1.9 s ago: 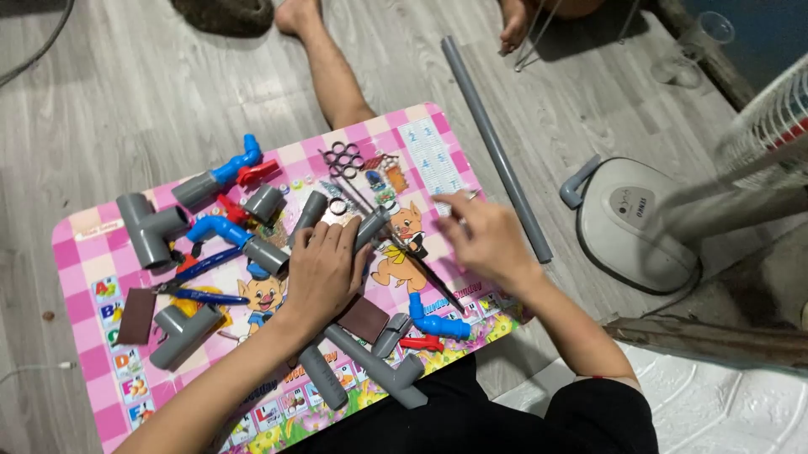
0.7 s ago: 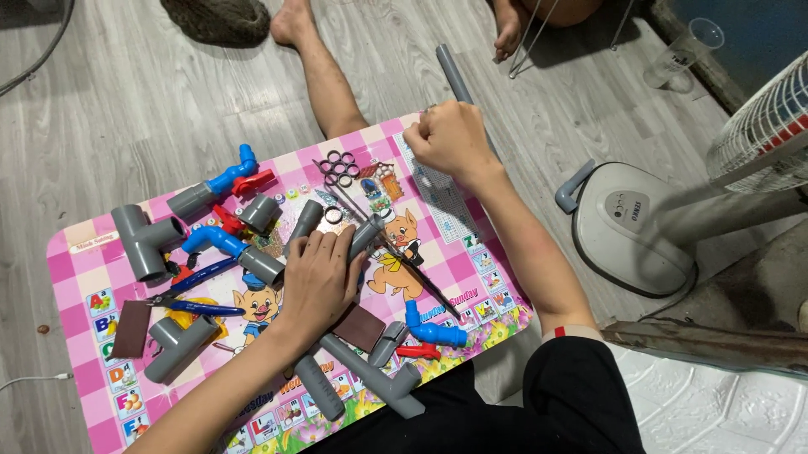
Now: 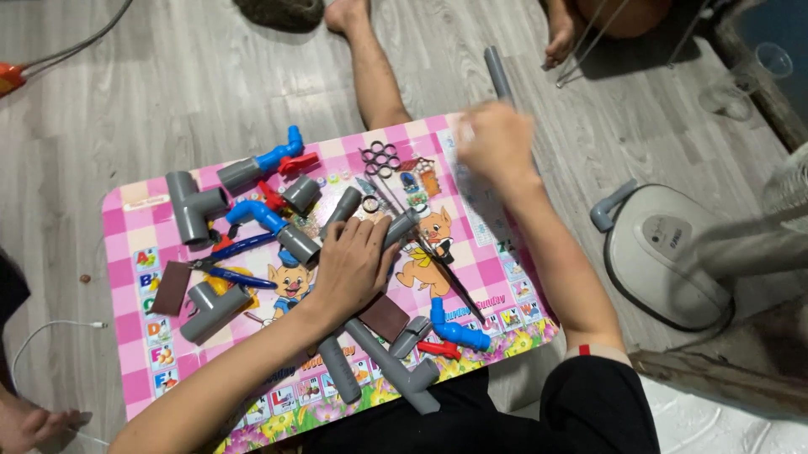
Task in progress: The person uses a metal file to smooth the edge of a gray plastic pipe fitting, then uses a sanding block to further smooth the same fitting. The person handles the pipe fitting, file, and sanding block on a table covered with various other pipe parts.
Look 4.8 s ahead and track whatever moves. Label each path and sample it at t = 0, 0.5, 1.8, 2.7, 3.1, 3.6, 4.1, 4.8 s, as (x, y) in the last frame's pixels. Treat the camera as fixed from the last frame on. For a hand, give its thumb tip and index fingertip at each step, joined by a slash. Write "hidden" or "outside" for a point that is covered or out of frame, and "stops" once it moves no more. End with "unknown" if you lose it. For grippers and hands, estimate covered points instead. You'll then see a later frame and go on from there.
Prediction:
short gray plastic pipe: (395, 231) (389, 235) (391, 237) (379, 226) (388, 241) (365, 230) stops
thin flat metal file blade: (441, 265) (441, 265) (420, 237) (414, 236) stops
left hand: (400, 242)/(390, 215) (391, 249)/(382, 222) (397, 248)/(386, 221) (388, 239)/(369, 218) (398, 250)/(382, 230) (379, 236)/(361, 217) (377, 231)/(357, 213) (386, 230)/(365, 228)
right hand: (453, 128)/(475, 134) (450, 207)/(461, 205) (438, 270)/(427, 242) (443, 269)/(424, 244) (437, 269)/(422, 243) (434, 271)/(420, 248) (438, 271)/(426, 249) (442, 270)/(430, 249)

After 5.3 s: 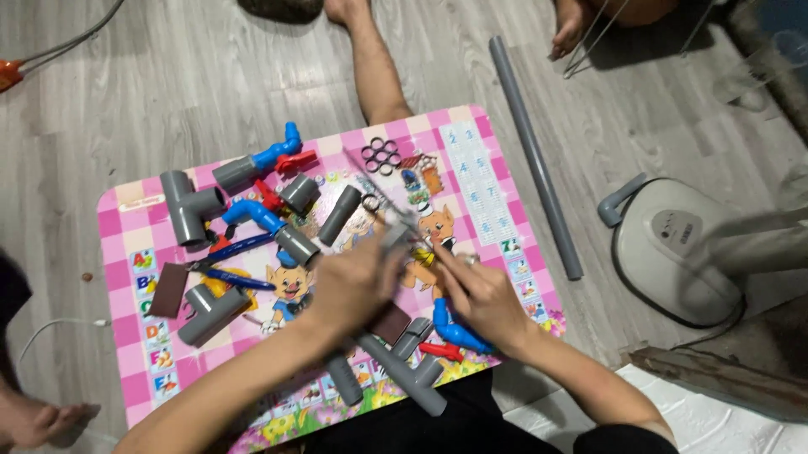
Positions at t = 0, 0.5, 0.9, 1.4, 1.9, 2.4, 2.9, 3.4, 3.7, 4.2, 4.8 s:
short gray plastic pipe: (389, 242) (397, 248) (372, 231) (400, 245) (399, 248) (368, 240) (360, 228) (361, 224) (368, 236) (366, 244) (358, 248)
thin flat metal file blade: (414, 232) (413, 228) (409, 232) (414, 228) (411, 232) (412, 245) (408, 243) (408, 229) (401, 231) (396, 239) (394, 237)
left hand: (403, 253)/(386, 234) (409, 258)/(391, 235) (387, 240)/(366, 223) (412, 257)/(395, 235) (407, 260)/(389, 238) (387, 250)/(369, 232) (370, 239)/(353, 218) (369, 236)/(359, 216) (380, 246)/(367, 223) (372, 254)/(364, 230) (363, 261)/(352, 235)
right hand: (441, 268)/(431, 245) (433, 263)/(422, 240) (440, 270)/(429, 247) (442, 266)/(432, 243) (440, 271)/(429, 246) (432, 275)/(420, 248) (435, 276)/(423, 252) (437, 258)/(431, 224) (408, 248)/(405, 218) (402, 250)/(394, 225) (404, 252)/(392, 225)

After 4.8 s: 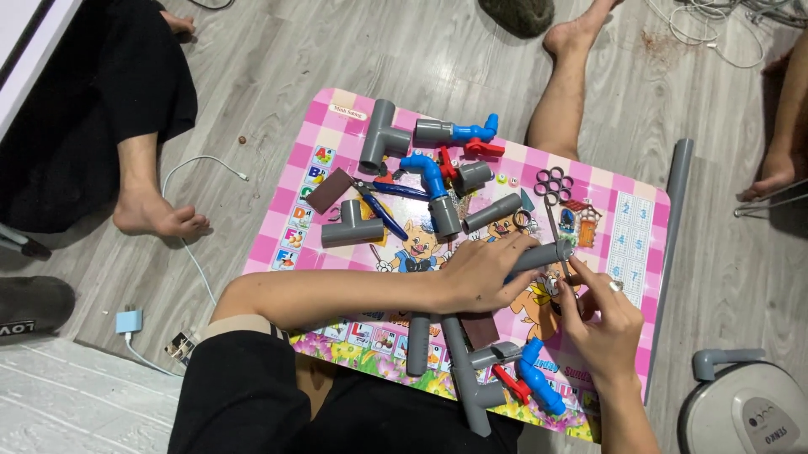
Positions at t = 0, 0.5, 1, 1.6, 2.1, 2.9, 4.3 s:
short gray plastic pipe: (534, 259) (533, 253) (535, 243) (539, 243) (543, 255) stops
thin flat metal file blade: (564, 267) (561, 262) (571, 281) (568, 287) (563, 269) (561, 261) (557, 255)
left hand: (533, 273)/(533, 244) (536, 268)/(538, 238) (539, 255)/(541, 226) (536, 250)/(529, 229) (539, 263)/(537, 237) stops
right hand: (563, 286)/(572, 257) (560, 285)/(579, 249) (596, 344)/(585, 306) (583, 339)/(577, 307) (576, 310)/(571, 281) (573, 302)/(568, 269) (570, 291)/(566, 261)

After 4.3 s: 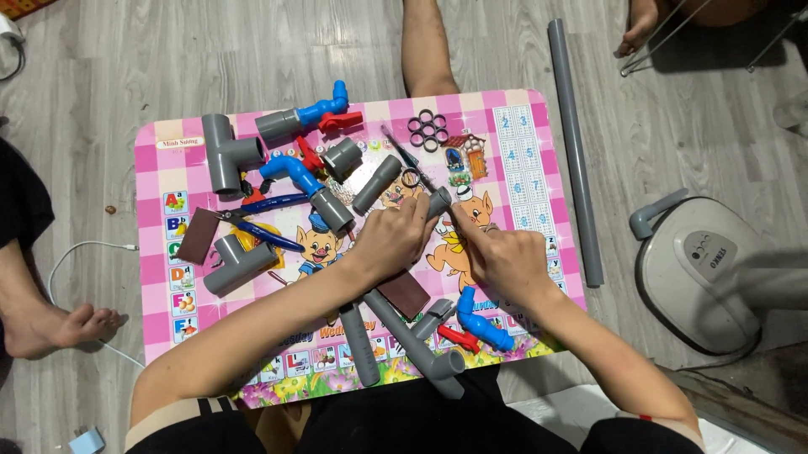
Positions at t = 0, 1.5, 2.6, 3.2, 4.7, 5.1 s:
thin flat metal file blade: (446, 204) (431, 188) (432, 189) (436, 191) (461, 172) (460, 175)
left hand: (431, 219)/(423, 193) (433, 222)/(422, 199) (435, 222)/(422, 199) (434, 227)/(426, 200) (439, 221)/(438, 203) (440, 223)/(437, 199)
right hand: (470, 234)/(456, 206) (452, 226)/(449, 179) (458, 225)/(461, 175) (458, 229)/(457, 183) (483, 210)/(497, 163) (482, 220)/(488, 167)

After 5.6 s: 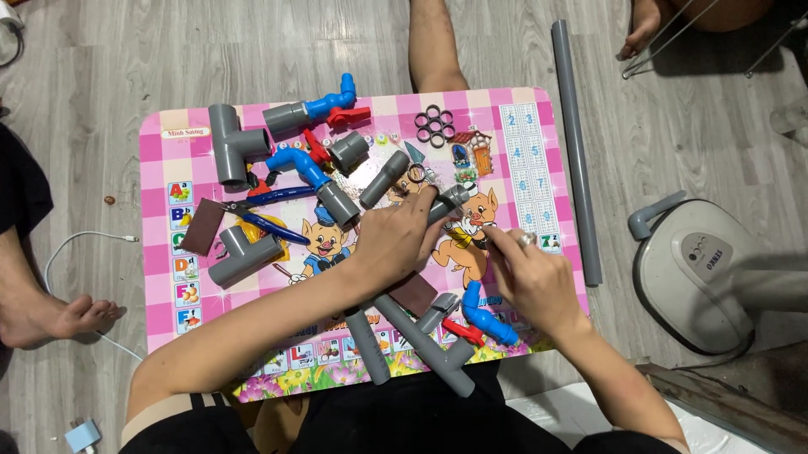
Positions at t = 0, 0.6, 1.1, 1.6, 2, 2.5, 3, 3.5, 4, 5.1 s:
short gray plastic pipe: (439, 208) (442, 213) (444, 208) (435, 205) (452, 228) (456, 229) (454, 229) (449, 229) (443, 222) (423, 199)
thin flat metal file blade: (476, 221) (479, 241) (474, 222) (468, 219) (462, 212) (463, 208) (465, 212) stops
left hand: (446, 218)/(433, 192) (447, 221)/(424, 207) (448, 218)/(424, 205) (441, 214)/(419, 202) (457, 236)/(433, 221) (462, 238)/(436, 224) (465, 239)/(437, 227) (458, 239)/(434, 228) (452, 233)/(426, 230) (431, 212)/(406, 198)
right hand: (493, 246)/(483, 229) (502, 273)/(493, 254) (503, 263)/(488, 237) (492, 256)/(485, 237) (485, 252)/(479, 233) (490, 250)/(480, 227) (490, 253)/(482, 231) (487, 257)/(477, 235) (489, 260)/(481, 237) (498, 260)/(488, 238)

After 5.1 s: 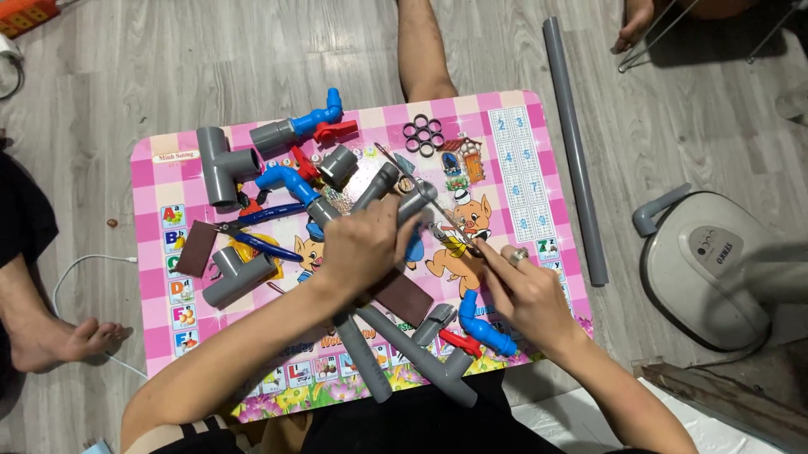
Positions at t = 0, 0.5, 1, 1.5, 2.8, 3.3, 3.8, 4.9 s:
short gray plastic pipe: (409, 206) (413, 207) (422, 218) (425, 229) (416, 219) (415, 217) (413, 207) (430, 217)
thin flat metal file blade: (451, 221) (450, 218) (441, 215) (440, 221) (448, 228) (440, 219) (444, 219) (477, 203)
left hand: (417, 218)/(393, 205) (421, 217)/(396, 209) (429, 225)/(402, 222) (429, 238)/(403, 229) (423, 227)/(399, 219) (423, 225)/(395, 220) (416, 218)/(395, 201) (433, 232)/(423, 207)
right hand: (488, 263)/(476, 241) (483, 262)/(472, 240) (471, 258)/(462, 235) (469, 265)/(458, 241) (471, 266)/(459, 238) (470, 264)/(459, 239) (477, 270)/(467, 246) (467, 225)/(474, 180)

